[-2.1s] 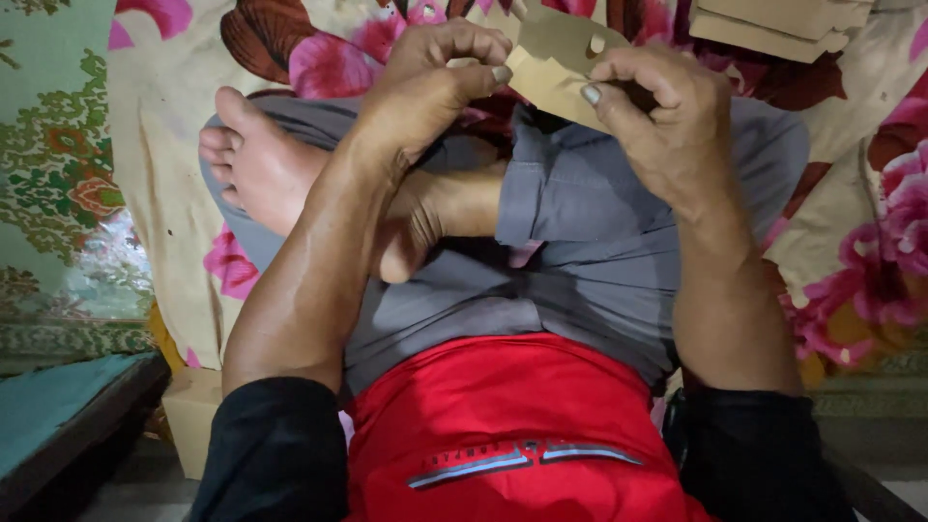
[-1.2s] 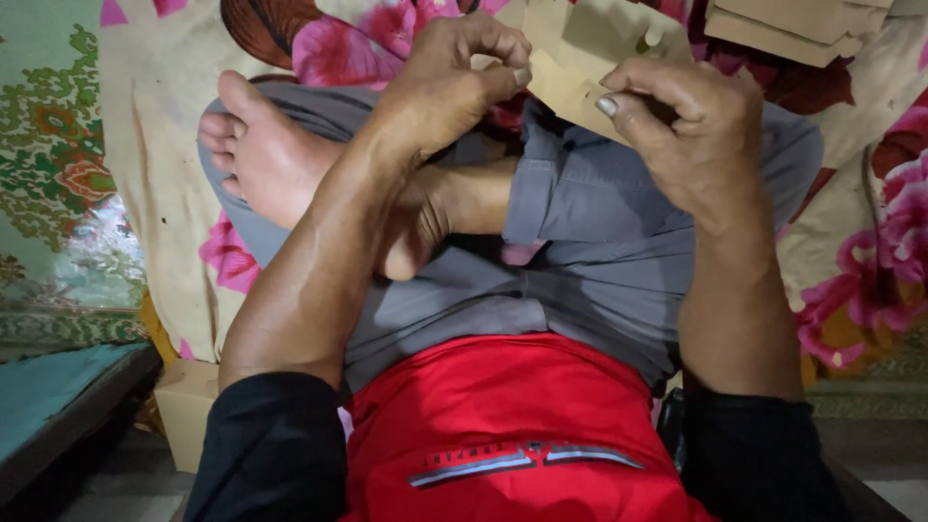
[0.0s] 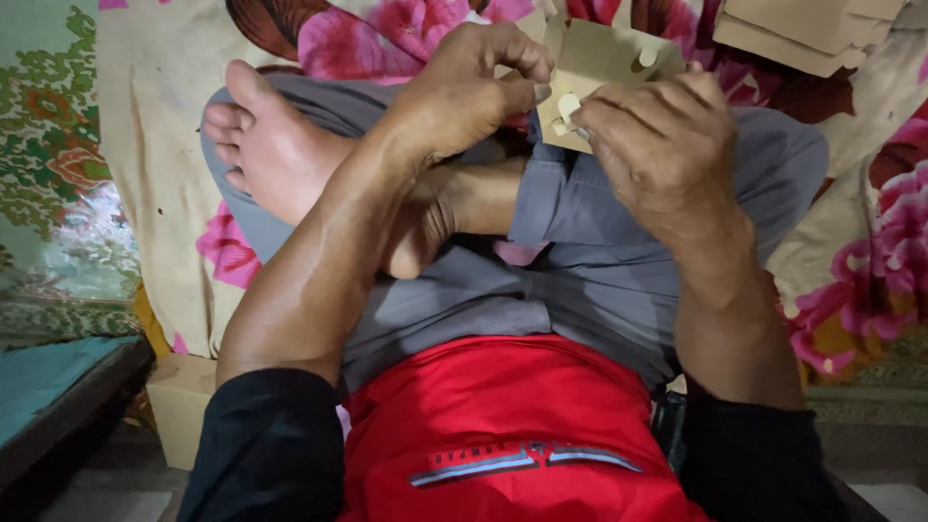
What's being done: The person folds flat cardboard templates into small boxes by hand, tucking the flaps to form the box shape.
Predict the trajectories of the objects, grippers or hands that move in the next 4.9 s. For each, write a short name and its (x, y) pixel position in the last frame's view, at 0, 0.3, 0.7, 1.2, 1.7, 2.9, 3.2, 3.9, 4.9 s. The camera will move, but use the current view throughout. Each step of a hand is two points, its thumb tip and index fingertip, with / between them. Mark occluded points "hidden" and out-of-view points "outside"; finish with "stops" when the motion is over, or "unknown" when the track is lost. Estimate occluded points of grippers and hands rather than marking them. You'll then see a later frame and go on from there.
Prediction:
partly folded brown cardboard box: (606, 75) (599, 75) (595, 74) (590, 76) stops
left hand: (542, 90)/(545, 92) (537, 97)/(541, 99) (522, 104)/(534, 105) (531, 97)/(540, 101) (525, 101)/(529, 111) (532, 98)/(536, 102) (528, 101)/(531, 106) (530, 101)/(508, 102) (521, 115)/(536, 116)
right hand: (579, 105)/(582, 114) (573, 119)/(575, 127) (568, 115)/(573, 129) (562, 115)/(563, 118) (561, 118)/(558, 121) (566, 115)/(561, 113) (557, 113)/(557, 116) stops

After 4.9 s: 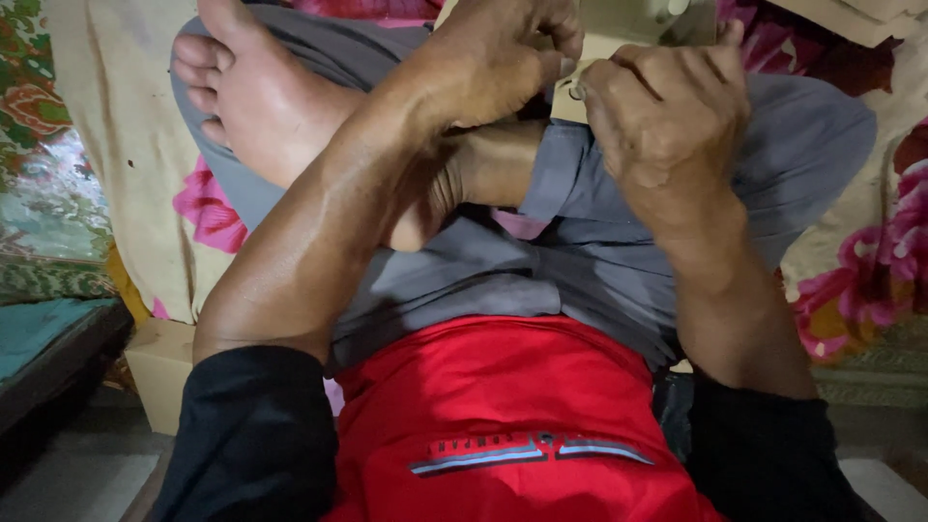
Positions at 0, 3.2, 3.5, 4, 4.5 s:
partly folded brown cardboard box: (632, 35) (664, 22) outside outside (630, 8)
left hand: (548, 73)/(565, 75) outside (631, 59)/outside (571, 6)/outside outside
right hand: (586, 69)/(588, 76) outside outside outside outside

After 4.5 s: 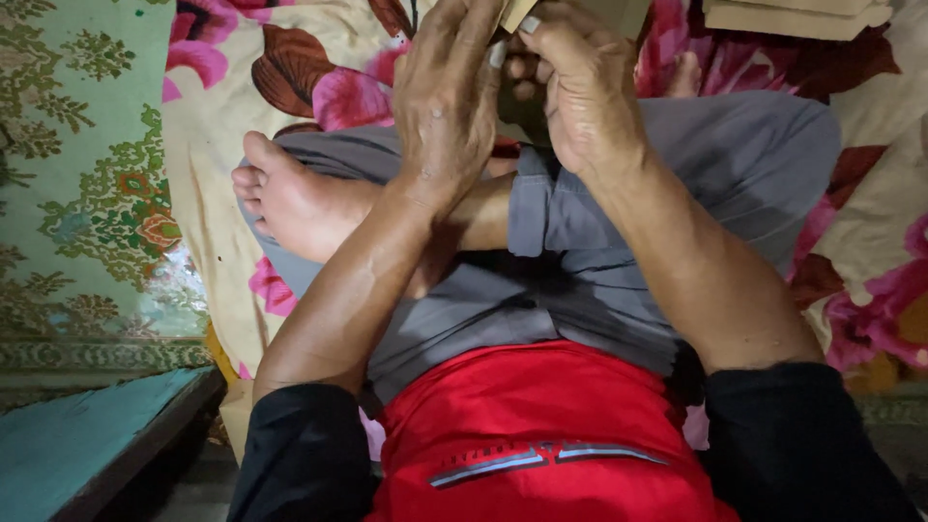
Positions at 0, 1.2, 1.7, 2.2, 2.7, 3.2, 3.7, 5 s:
partly folded brown cardboard box: (534, 55) (519, 68) (518, 73) (520, 71) (501, 71) (489, 80) (488, 89) (483, 99)
left hand: (495, 49)/outside (500, 50)/(484, 16) (485, 56)/(487, 22) (495, 42)/(478, 27) (422, 28)/(439, 27) (447, 27)/(454, 48) (440, 27)/(435, 74) (442, 44)/(442, 80)
right hand: (525, 23)/(514, 23) (518, 40)/(519, 55) (512, 27)/(528, 45) (512, 11)/(524, 38) (505, 13)/(529, 55) (480, 40)/(480, 57) (479, 33)/(493, 48) unknown

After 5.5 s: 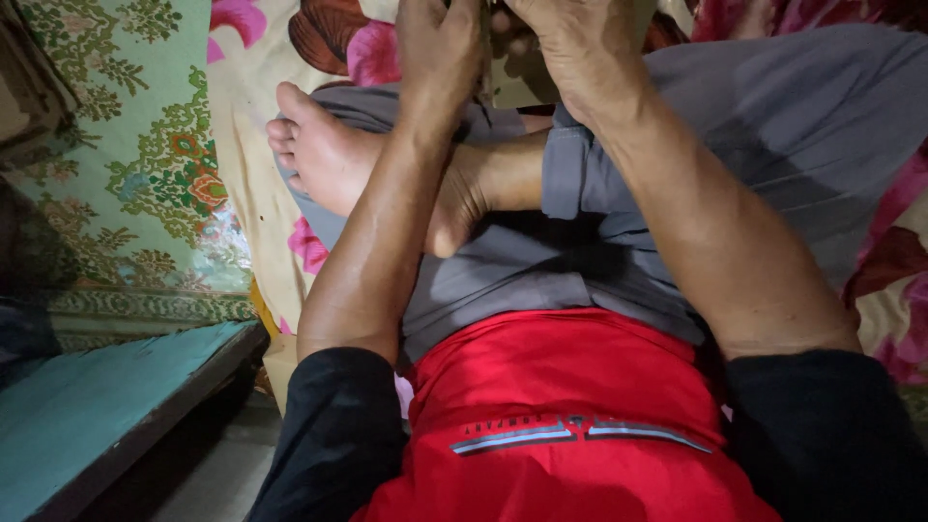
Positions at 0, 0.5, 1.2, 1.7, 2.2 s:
partly folded brown cardboard box: (522, 38) (531, 21) (524, 26) stops

